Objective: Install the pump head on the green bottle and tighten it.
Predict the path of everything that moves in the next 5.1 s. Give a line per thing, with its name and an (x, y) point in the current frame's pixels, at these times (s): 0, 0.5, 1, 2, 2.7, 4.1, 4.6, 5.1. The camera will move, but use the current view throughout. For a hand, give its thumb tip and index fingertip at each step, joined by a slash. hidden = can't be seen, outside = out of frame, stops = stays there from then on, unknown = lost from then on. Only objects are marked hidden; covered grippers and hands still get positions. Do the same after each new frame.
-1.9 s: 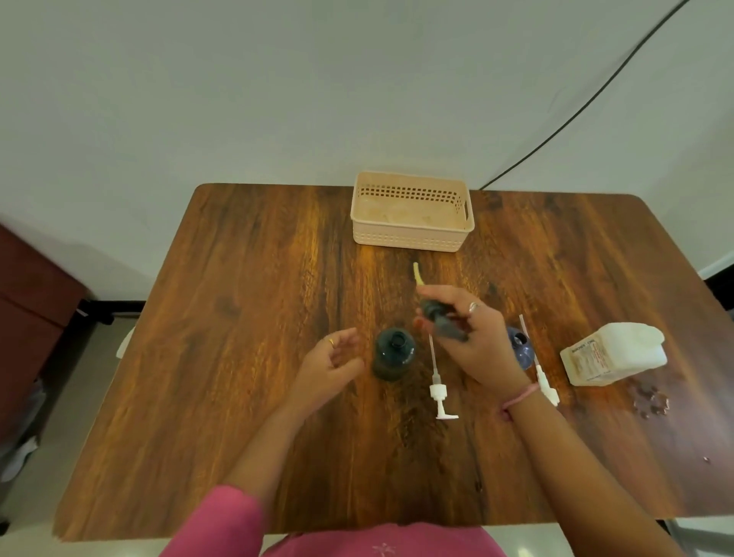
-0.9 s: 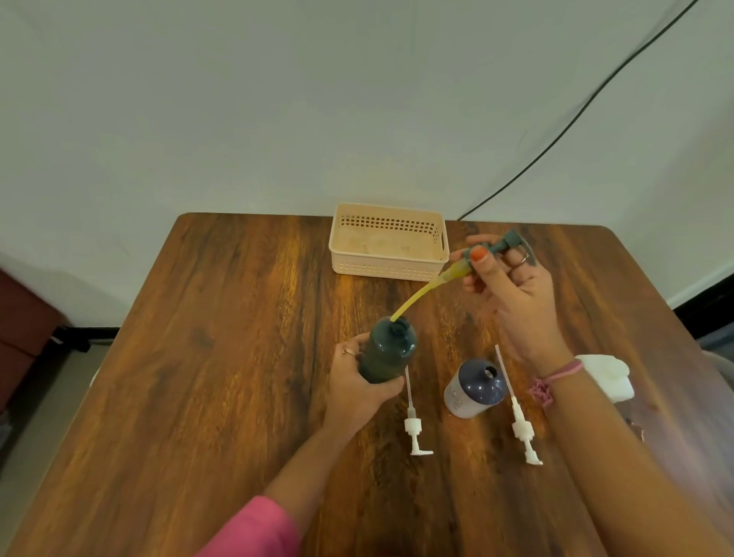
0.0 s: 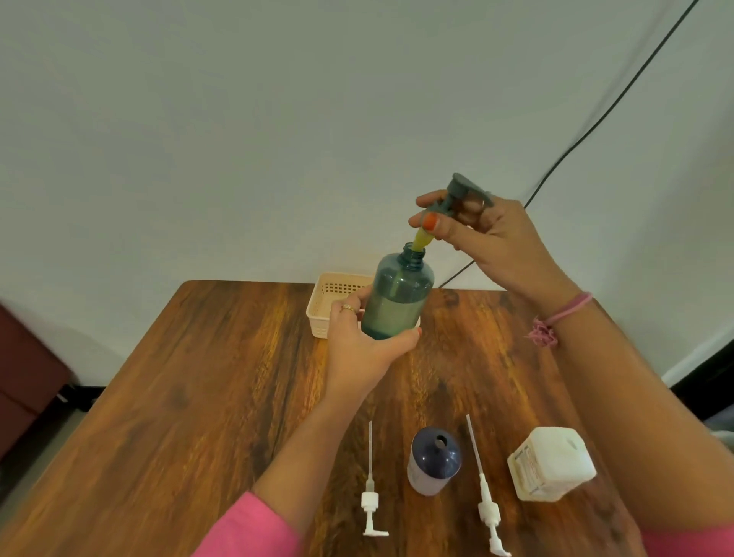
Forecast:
green translucent bottle: (398, 295) (430, 260) (447, 254) (448, 257) (440, 261) (428, 272) stops
dark green pump head: (440, 211) (464, 193) (476, 188) (478, 194) (463, 199) (452, 212) stops
left hand: (422, 331)/(381, 292) (456, 291)/(407, 247) (472, 287)/(420, 244) (475, 289)/(421, 247) (467, 294)/(414, 259) (458, 301)/(403, 269) stops
right hand: (427, 217)/(419, 203) (435, 196)/(452, 196) (441, 207)/(450, 192) (467, 219)/(457, 196) (451, 224)/(461, 212) (437, 231)/(434, 210) stops

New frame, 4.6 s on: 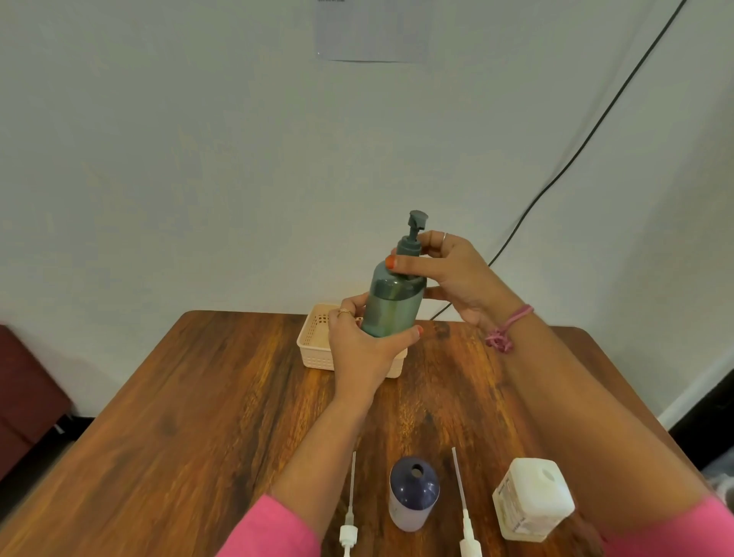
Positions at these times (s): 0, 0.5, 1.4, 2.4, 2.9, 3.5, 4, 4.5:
dark green pump head: (409, 246) (410, 249) (405, 253) (413, 249) (411, 247) (409, 247) (405, 246) (416, 229)
right hand: (388, 261)/(397, 248) (391, 264)/(398, 249) (386, 270)/(391, 254) (392, 260)/(398, 249) (390, 257)/(402, 247) (396, 273)/(395, 253) (407, 250)/(397, 233) (417, 236)/(406, 219)

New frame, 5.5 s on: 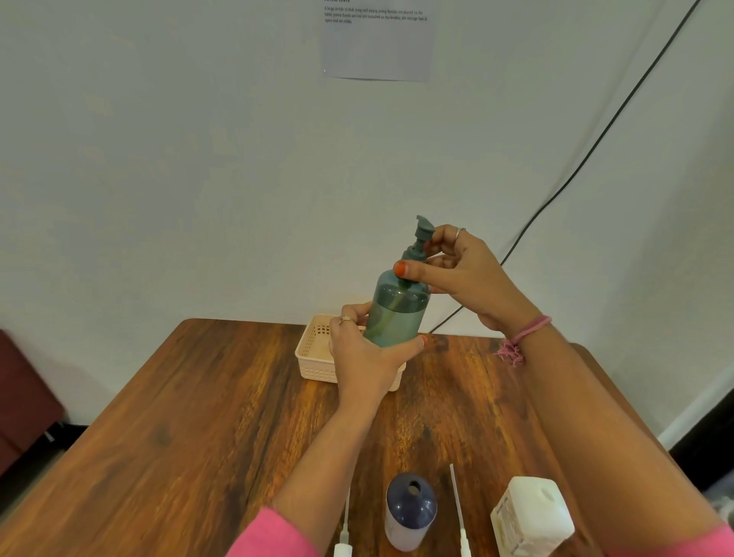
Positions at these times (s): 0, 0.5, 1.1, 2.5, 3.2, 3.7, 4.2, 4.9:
green translucent bottle: (397, 310) (395, 310) (395, 313) (396, 314) (391, 311) (382, 314) (335, 306) (308, 310)
dark green pump head: (415, 254) (412, 259) (412, 262) (415, 263) (405, 263) (396, 265) (341, 261) (320, 279)
left hand: (427, 336)/(377, 310) (426, 336)/(375, 310) (426, 339)/(376, 312) (425, 338)/(374, 312) (422, 337)/(370, 312) (410, 337)/(359, 312) (358, 324)/(312, 303) (321, 334)/(288, 305)
right hand: (402, 269)/(413, 247) (407, 271)/(405, 248) (395, 279)/(405, 257) (391, 274)/(398, 260) (392, 280)/(385, 262) (379, 275)/(380, 264) (320, 271)/(327, 261) (290, 306)/(319, 278)

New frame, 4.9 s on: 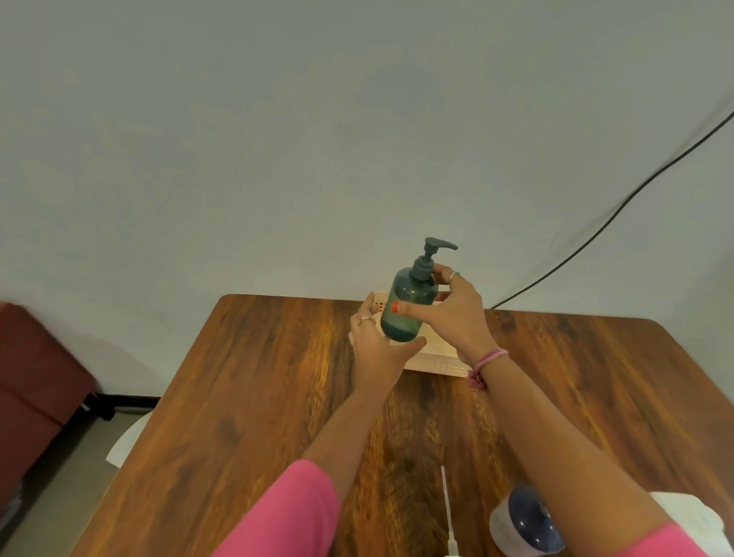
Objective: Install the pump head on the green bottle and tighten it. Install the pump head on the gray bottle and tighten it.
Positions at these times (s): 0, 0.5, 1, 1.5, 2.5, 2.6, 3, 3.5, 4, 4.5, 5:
green translucent bottle: (408, 304) (395, 313) (392, 324) stops
dark green pump head: (423, 266) (400, 290) (398, 303) stops
gray bottle with dark blue top: (524, 524) (524, 524) (524, 524) (524, 524) (524, 524) (524, 524) (516, 516) (503, 489) (526, 427) (549, 395) (554, 390)
white pump head: (452, 548) (452, 548) (452, 548) (452, 548) outside (486, 545) (575, 425) (606, 387) (583, 350) (582, 344) (576, 334)
left hand: (427, 334)/(378, 295) (344, 354)/(342, 341) (340, 360)/(341, 348) (357, 369)/(358, 357) (445, 463)/(443, 444) (445, 462)/(445, 442) outside/(502, 483) (551, 532)/(503, 463) (593, 475)/(528, 398) (615, 431)/(552, 360) (623, 424)/(566, 355)
right hand: (394, 302)/(421, 265) (380, 314)/(401, 290) (380, 327)/(399, 306) (405, 337)/(422, 319) outside outside/(481, 554) (599, 455)/(594, 423) (639, 415)/(627, 381) (618, 384)/(609, 349) (622, 375)/(610, 337) (619, 372)/(602, 326)

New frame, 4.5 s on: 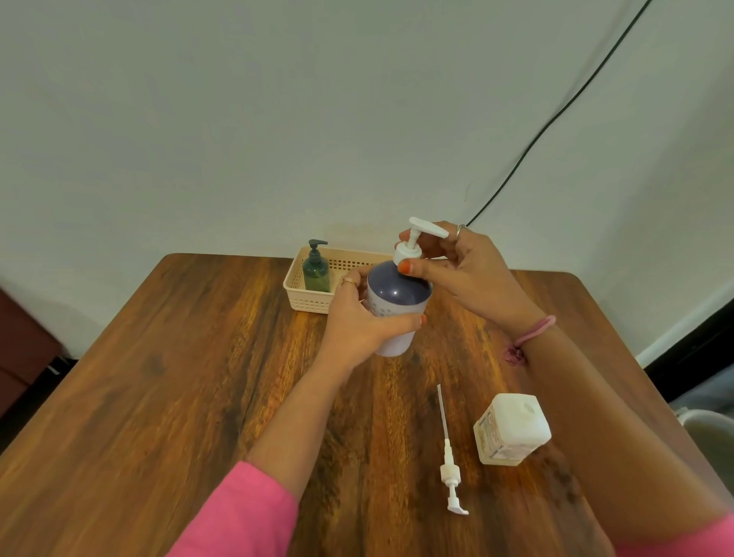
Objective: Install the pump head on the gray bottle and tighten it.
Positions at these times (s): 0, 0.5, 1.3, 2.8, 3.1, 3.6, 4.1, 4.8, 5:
gray bottle with dark blue top: (397, 306) (394, 298) (394, 292) (388, 289) (384, 283) (381, 273) (369, 254) (365, 275) (365, 276)
white pump head: (407, 253) (404, 246) (407, 242) (395, 239) (396, 234) (392, 238) (373, 226) (367, 255) (367, 257)
left hand: (421, 319)/(382, 267) (421, 310)/(383, 258) (423, 305)/(384, 255) (415, 297)/(369, 256) (411, 293)/(372, 256) (397, 289)/(371, 238) (340, 282)/(331, 269) (318, 303)/(317, 293) (319, 306)/(318, 296)
right hand: (406, 263)/(402, 234) (404, 261)/(402, 228) (396, 259)/(400, 235) (383, 247)/(381, 231) (377, 239)/(388, 230) (369, 278)/(383, 228) (357, 251)/(378, 224) (355, 276)/(373, 257) (355, 280)/(372, 260)

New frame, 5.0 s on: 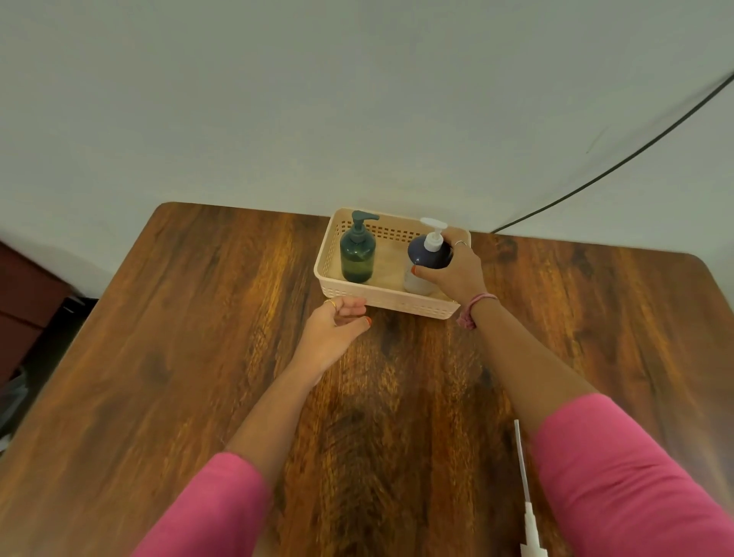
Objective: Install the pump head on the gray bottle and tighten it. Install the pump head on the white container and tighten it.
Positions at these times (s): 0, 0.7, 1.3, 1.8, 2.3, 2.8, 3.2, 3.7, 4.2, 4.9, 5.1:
white rectangular container: (614, 529) (614, 529) (614, 529) (614, 529) (633, 519) (608, 500) (617, 502) (637, 508) (645, 501) (667, 506) (674, 511)
white pump head with long tube: (532, 549) (532, 549) (539, 547) outside outside outside outside (706, 441) outside outside outside
left hand: (369, 319)/(366, 301) (430, 409)/(431, 389) (512, 485)/(513, 461) outside/(563, 479) outside/(630, 475) (646, 556)/(615, 464) outside/(633, 459) outside/(652, 443) outside/(666, 443) outside/(700, 444) outside/(708, 450)
right hand: (414, 270)/(437, 238) (529, 411)/(516, 388) outside outside outside outside outside/(720, 449) (731, 527)/(709, 425) outside outside outside

